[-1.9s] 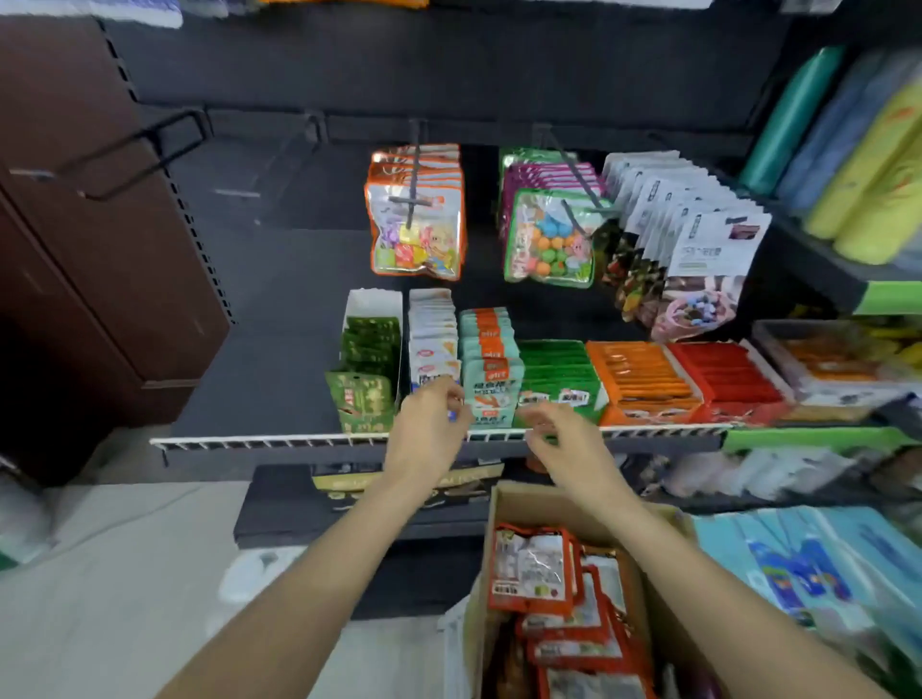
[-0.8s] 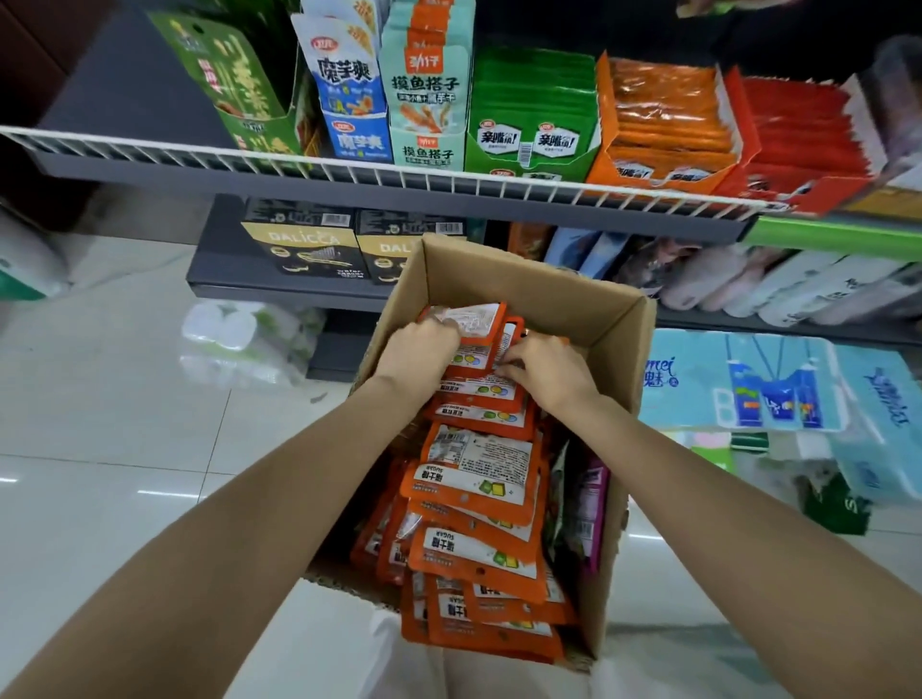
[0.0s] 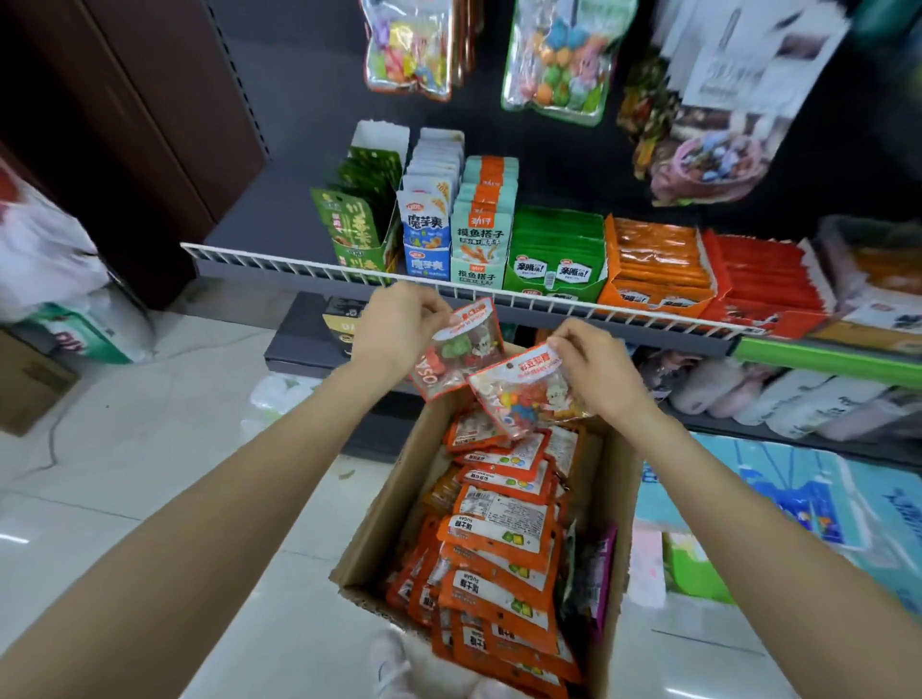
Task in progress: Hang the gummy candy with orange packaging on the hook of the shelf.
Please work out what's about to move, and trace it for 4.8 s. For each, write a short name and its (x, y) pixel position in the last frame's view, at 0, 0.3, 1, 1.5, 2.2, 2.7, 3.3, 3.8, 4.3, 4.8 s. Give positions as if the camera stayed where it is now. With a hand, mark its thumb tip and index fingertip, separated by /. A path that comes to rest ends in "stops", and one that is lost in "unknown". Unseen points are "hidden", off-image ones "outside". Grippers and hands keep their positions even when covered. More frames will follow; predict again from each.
orange-edged gummy pouch with red and green candy: (458, 349) (375, 297) (111, 76) (123, 58) (200, 8) (221, 63) (229, 65) (253, 66) (270, 43) outside
orange-edged jelly bean pouch: (521, 389) (462, 278) (197, 60) (217, 39) outside outside outside outside outside hidden
left hand: (448, 312)/(447, 321) (408, 234)/(405, 237) (108, 28)/(116, 32) outside/(126, 8) outside (216, 2)/(224, 12) (190, 11)/(177, 17) (209, 5)/(198, 13) outside outside
right hand: (550, 338)/(552, 354) (512, 200)/(507, 223) (246, 12)/outside outside outside (313, 4)/outside (253, 1)/(258, 23) (277, 5)/(282, 31) outside outside

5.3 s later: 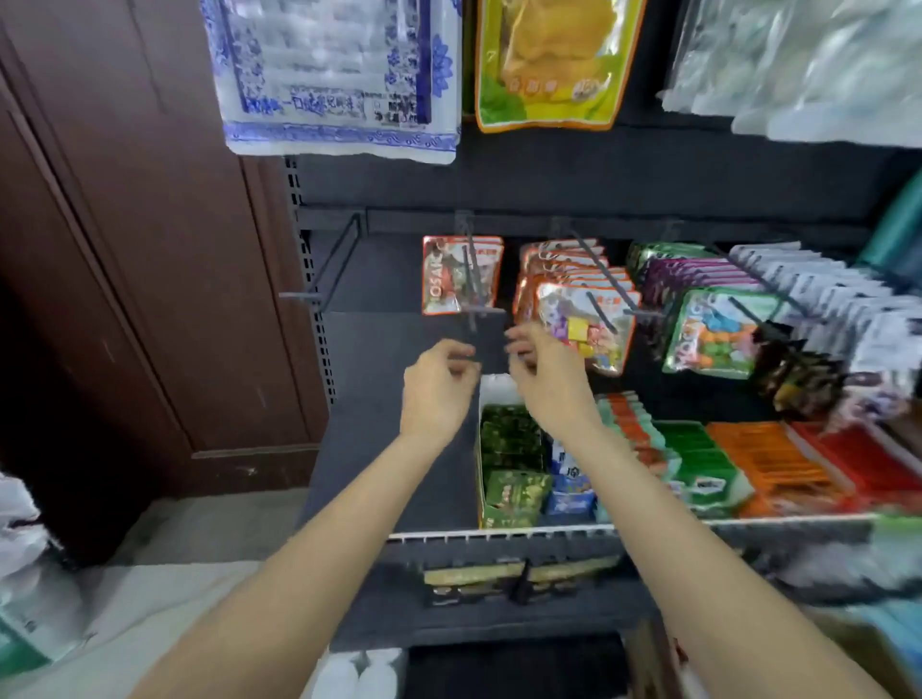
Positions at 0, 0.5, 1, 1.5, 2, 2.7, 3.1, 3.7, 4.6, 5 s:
orange-edged gummy pouch with red and green candy: hidden hidden outside outside (790, 575) (402, 383) (408, 375) (409, 347) (422, 350) (479, 379)
orange-edged jelly bean pouch: hidden hidden outside outside (867, 624) (478, 378) (482, 365) (478, 356) (450, 266) (460, 267)
left hand: (472, 364)/(473, 350) outside/(778, 682) outside/(702, 680) (741, 654)/(727, 637) (693, 522)/(685, 512) (368, 341)/(380, 334) (378, 328)/(388, 323) (385, 312)/(395, 305) (407, 317)/(417, 319) (468, 338)/(471, 339)
right hand: (516, 357)/(505, 337) outside outside/(760, 697) (796, 698)/(794, 693) (821, 551)/(811, 554) (505, 318)/(499, 329) (513, 309)/(510, 323) (505, 313)/(511, 332) (495, 262)/(492, 238) (494, 324)/(482, 333)

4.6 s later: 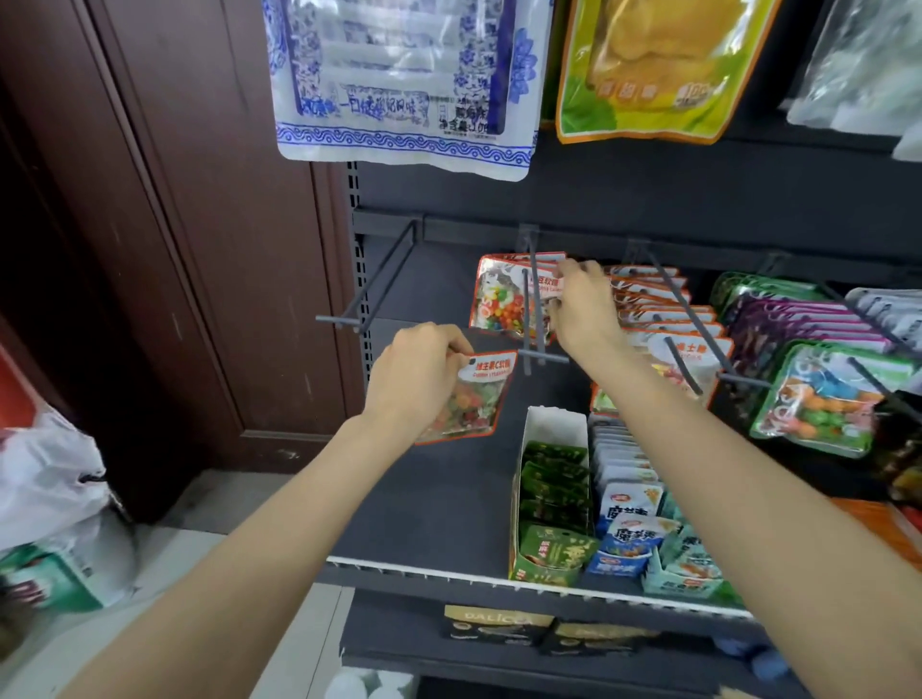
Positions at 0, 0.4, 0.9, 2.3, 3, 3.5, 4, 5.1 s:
orange-edged gummy pouch with red and green candy: (470, 396) (530, 435) (526, 414) (520, 303) (523, 310) stops
left hand: (458, 350)/(468, 353) (524, 387)/(526, 389) (505, 355)/(510, 364) (494, 268)/(498, 260) outside outside outside outside
right hand: (563, 294)/(562, 266) (556, 373)/(540, 380) (541, 361)/(537, 371) (565, 275)/(555, 260) outside outside outside outside

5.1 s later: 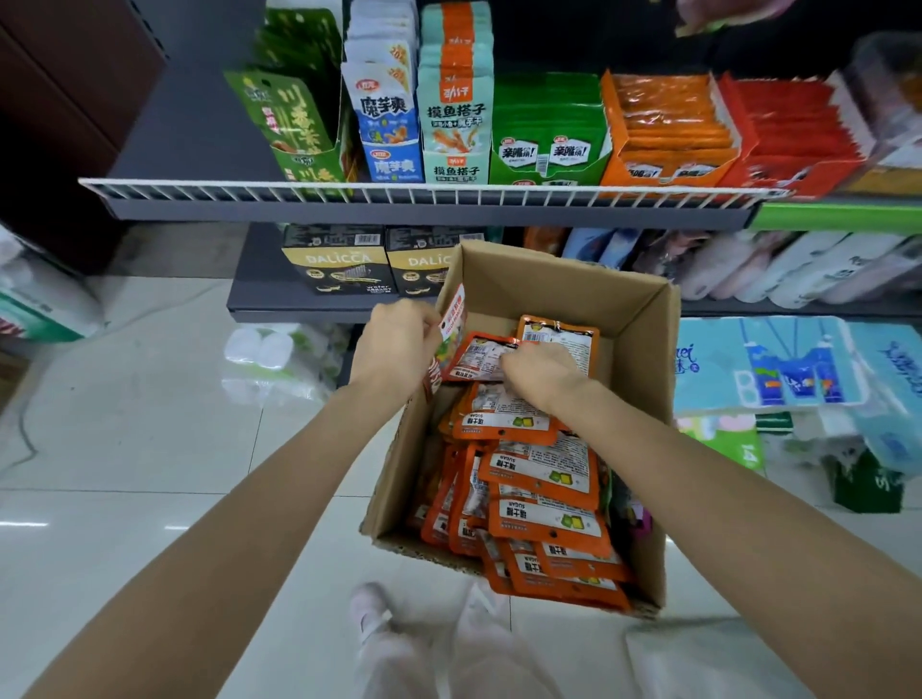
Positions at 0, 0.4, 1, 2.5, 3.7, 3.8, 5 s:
orange-edged jelly bean pouch: (448, 334) (433, 247) outside outside outside outside outside
orange-edged gummy pouch with red and green candy: (483, 359) (512, 278) outside outside outside outside hidden
left hand: (428, 323)/(435, 320) (395, 212)/(407, 216) outside outside outside outside outside
right hand: (516, 365)/(512, 366) (522, 238)/(521, 251) outside outside outside outside outside

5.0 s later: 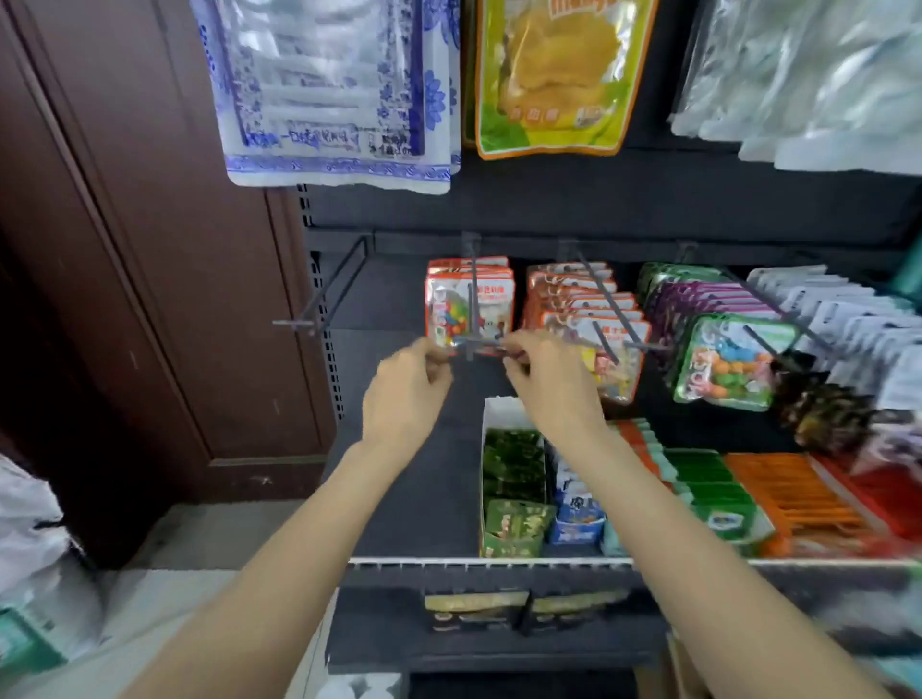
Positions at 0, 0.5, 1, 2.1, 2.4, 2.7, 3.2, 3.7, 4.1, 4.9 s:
orange pouch with yellow and purple candy: hidden outside outside (610, 619) (407, 488) (364, 426) (375, 418) (391, 411) (495, 446) (601, 394)
orange-edged gummy pouch with orange and red candy: hidden outside outside (766, 651) (529, 477) (462, 393) (468, 378) (454, 315) (459, 322) (459, 322)
left hand: (439, 363)/(443, 355) outside outside (590, 588)/(584, 574) (376, 449)/(377, 438) (327, 384)/(334, 379) (345, 366)/(354, 365) (365, 356)/(373, 358) (473, 393)/(483, 398) (588, 337)/(588, 340)
right hand: (509, 356)/(500, 337) outside outside (807, 573)/(782, 578) (573, 414)/(559, 421) (500, 342)/(493, 340) (502, 327)/(496, 333) (499, 304)/(496, 286) (530, 369)/(518, 369) (643, 340)/(639, 338)

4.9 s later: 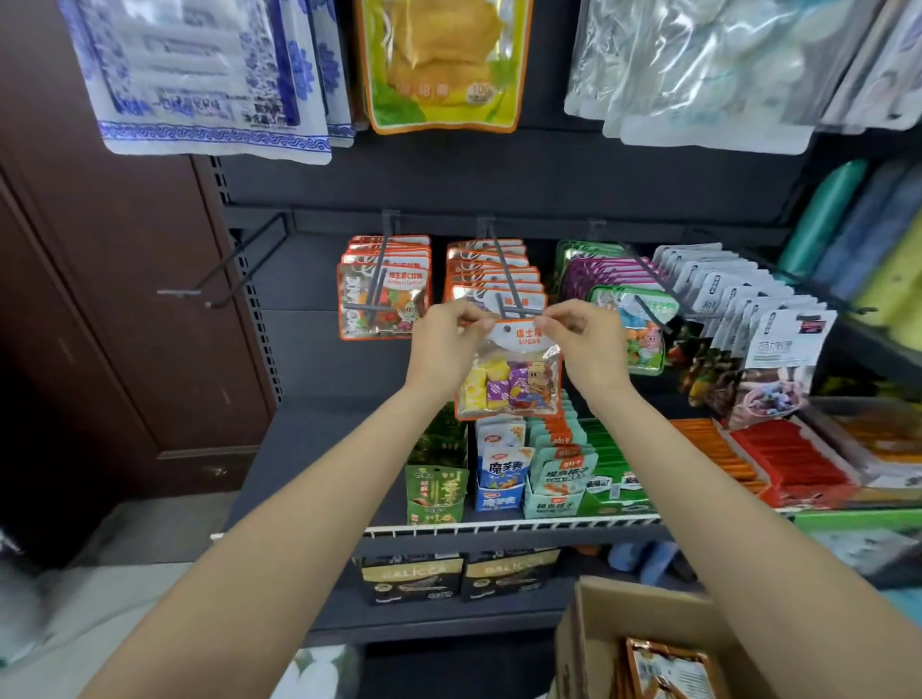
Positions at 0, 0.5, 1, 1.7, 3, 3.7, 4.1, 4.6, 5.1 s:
orange pouch with yellow and purple candy: (509, 370) (499, 339) (496, 342) (496, 342) (496, 342) (496, 342) (496, 342) hidden hidden
orange pouch with yellow and orange candy: hidden hidden hidden outside outside (645, 675) (598, 494) (513, 369) (509, 350)
orange-edged gummy pouch with red candy: hidden hidden hidden outside outside (721, 692) (685, 523) (592, 435) (564, 411)
left hand: (488, 315)/(489, 318) (478, 289)/(479, 281) (515, 431)/(510, 417) outside outside (631, 637)/(626, 634) (578, 435)/(579, 445) (495, 321)/(488, 324) (485, 308)/(484, 309)
right hand: (538, 317)/(534, 315) (534, 292)/(531, 286) (586, 466)/(577, 453) outside outside (750, 664)/(728, 655) (700, 471)/(687, 471) (604, 384)/(601, 391) (579, 361)/(573, 369)

